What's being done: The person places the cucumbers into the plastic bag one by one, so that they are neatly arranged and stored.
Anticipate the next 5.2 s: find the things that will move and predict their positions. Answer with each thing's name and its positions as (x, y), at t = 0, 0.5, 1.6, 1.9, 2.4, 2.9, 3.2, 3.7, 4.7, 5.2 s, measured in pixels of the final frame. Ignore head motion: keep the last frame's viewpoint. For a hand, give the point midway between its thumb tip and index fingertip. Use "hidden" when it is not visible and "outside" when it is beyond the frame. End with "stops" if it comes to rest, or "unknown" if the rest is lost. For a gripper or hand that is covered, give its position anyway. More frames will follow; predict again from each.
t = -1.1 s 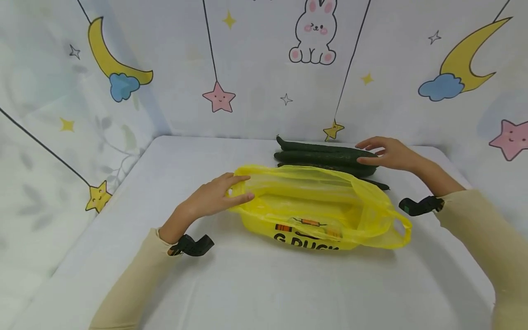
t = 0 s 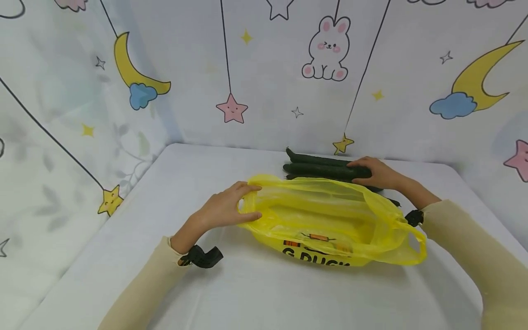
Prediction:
straight tapered cucumber: (334, 171) (334, 170) (346, 158) (350, 156) (357, 153) (361, 153) (361, 150) (347, 160) (320, 193) (312, 212)
right hand: (353, 174) (352, 174) (364, 163) (369, 162) (377, 159) (380, 159) (381, 159) (373, 172) (343, 205) (332, 220)

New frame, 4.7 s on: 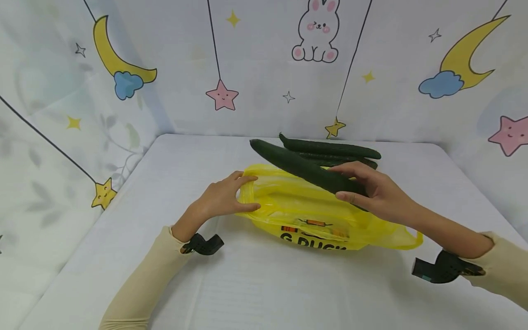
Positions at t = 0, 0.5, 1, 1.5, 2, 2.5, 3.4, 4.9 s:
straight tapered cucumber: (314, 174) (307, 194) (306, 202) (311, 209) (310, 215) (312, 217) (318, 219) (318, 219)
right hand: (337, 185) (326, 200) (324, 208) (326, 212) (324, 216) (324, 218) (328, 201) (343, 154)

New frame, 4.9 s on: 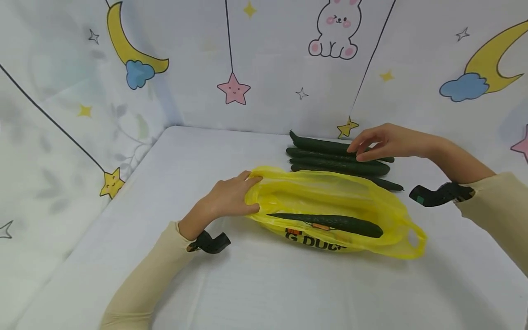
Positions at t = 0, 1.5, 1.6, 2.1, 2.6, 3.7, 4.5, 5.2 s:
cucumber with curved tip: (338, 148) (337, 148) (337, 148) (337, 148) (336, 147) (337, 146) (327, 148) (314, 163)
right hand: (357, 156) (344, 147) (345, 149) (346, 148) (346, 146) (351, 147) (347, 147) (341, 165)

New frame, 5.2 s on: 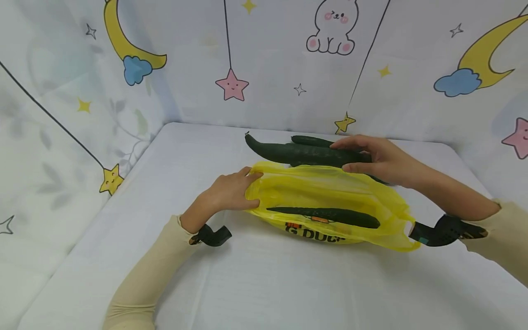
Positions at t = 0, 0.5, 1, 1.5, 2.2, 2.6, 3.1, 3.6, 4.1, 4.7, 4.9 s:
cucumber with curved tip: (314, 157) (302, 165) (294, 182) (303, 191) (313, 196) (314, 197) (314, 199) (315, 202) stops
right hand: (340, 158) (331, 171) (317, 186) (322, 195) (331, 199) (330, 199) (325, 200) (326, 201) (325, 204) (332, 191) (335, 186)

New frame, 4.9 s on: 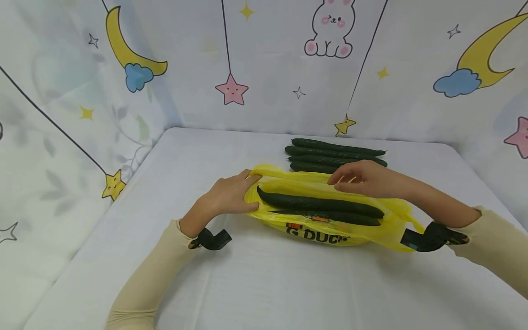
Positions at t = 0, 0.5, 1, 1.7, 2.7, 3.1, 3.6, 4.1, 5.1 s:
long cucumber with rounded end: (342, 171) (342, 171) (342, 171) (342, 171) (345, 176) (345, 178) (351, 171) (359, 163) (334, 153)
right hand: (336, 188) (346, 180) (353, 162) (362, 166) (351, 179) (349, 181) (357, 173) (363, 163) (350, 159)

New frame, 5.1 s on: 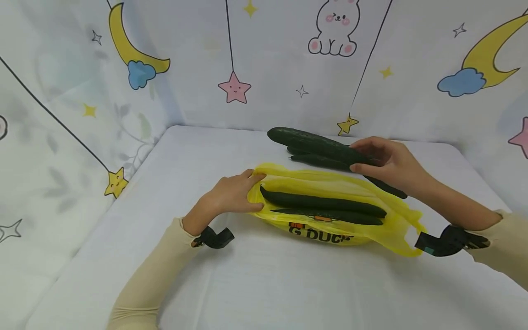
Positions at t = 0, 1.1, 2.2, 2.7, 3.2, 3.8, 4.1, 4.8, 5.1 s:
long cucumber with rounded end: (338, 152) (316, 184) (322, 205) (323, 207) stops
right hand: (354, 158) (331, 190) (330, 204) (329, 207) (330, 203) (344, 186) (352, 167) (360, 155) (357, 154)

